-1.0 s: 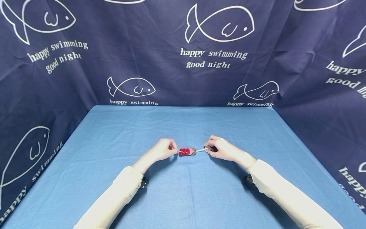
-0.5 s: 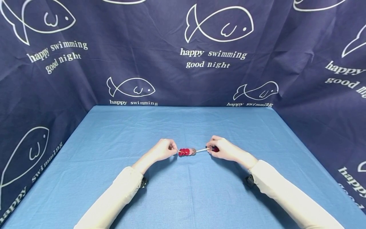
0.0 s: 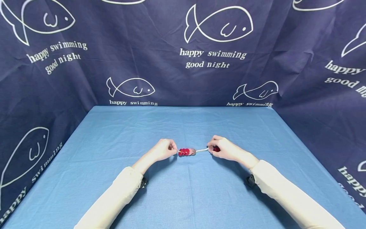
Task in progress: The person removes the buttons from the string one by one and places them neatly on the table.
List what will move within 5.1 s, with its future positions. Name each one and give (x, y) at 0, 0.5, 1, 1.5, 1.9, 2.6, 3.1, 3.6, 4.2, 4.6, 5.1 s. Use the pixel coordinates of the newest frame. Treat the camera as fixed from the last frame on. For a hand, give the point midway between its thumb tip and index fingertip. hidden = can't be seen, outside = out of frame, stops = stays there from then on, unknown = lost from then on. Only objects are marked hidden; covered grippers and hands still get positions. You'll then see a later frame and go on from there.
pink button: (210, 148) (210, 148) (211, 148) (212, 148) (213, 147) (215, 146) (217, 147) (219, 146) (224, 147) (226, 148) (228, 148)
right hand: (213, 149) (214, 149) (215, 149) (216, 148) (217, 148) (218, 147) (220, 147) (223, 147) (228, 146) (230, 147) (232, 149)

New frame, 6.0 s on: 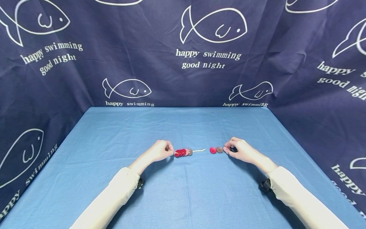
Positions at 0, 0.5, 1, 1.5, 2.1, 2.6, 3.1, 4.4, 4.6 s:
right hand: (230, 150) (229, 151) (228, 150) (228, 151) (229, 149) (229, 149) (226, 145) (214, 147) (213, 147)

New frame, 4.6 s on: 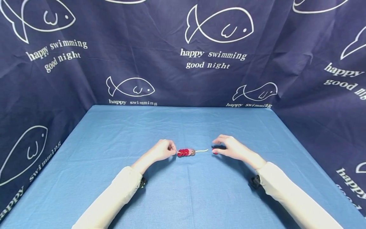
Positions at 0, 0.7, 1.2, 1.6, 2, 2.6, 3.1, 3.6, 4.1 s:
right hand: (216, 147) (211, 148) (207, 149) (205, 150) (202, 150) (198, 151) (195, 152) stops

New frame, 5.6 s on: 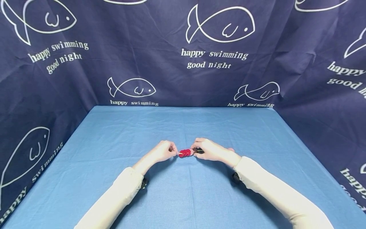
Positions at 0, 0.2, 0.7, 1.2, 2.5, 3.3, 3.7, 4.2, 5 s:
brown button: (194, 151) (195, 151) (195, 151) (197, 151) (201, 151) (203, 151) (205, 151) (206, 151) (208, 150)
right hand: (196, 154) (196, 153) (197, 152) (199, 152) (203, 153) (205, 152) (207, 153) (208, 152) (211, 152)

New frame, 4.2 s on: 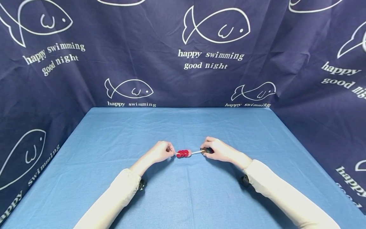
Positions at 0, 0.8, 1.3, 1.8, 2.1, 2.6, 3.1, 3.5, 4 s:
brown button: (204, 151) (206, 150) (207, 150) (209, 150) (209, 150) (209, 150) (210, 150) stops
right hand: (206, 153) (208, 152) (210, 152) (211, 151) (212, 151) (212, 151) stops

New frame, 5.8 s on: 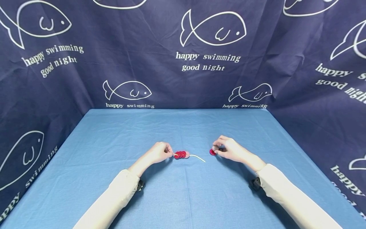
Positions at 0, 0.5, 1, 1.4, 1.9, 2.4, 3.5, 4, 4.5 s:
brown button: (215, 148) (216, 148) (218, 148) (218, 148) (221, 147) (223, 148) (229, 147) (231, 148) (232, 149)
right hand: (219, 149) (219, 149) (220, 148) (222, 148) (224, 147) (226, 148) (232, 148) (234, 148) (236, 149)

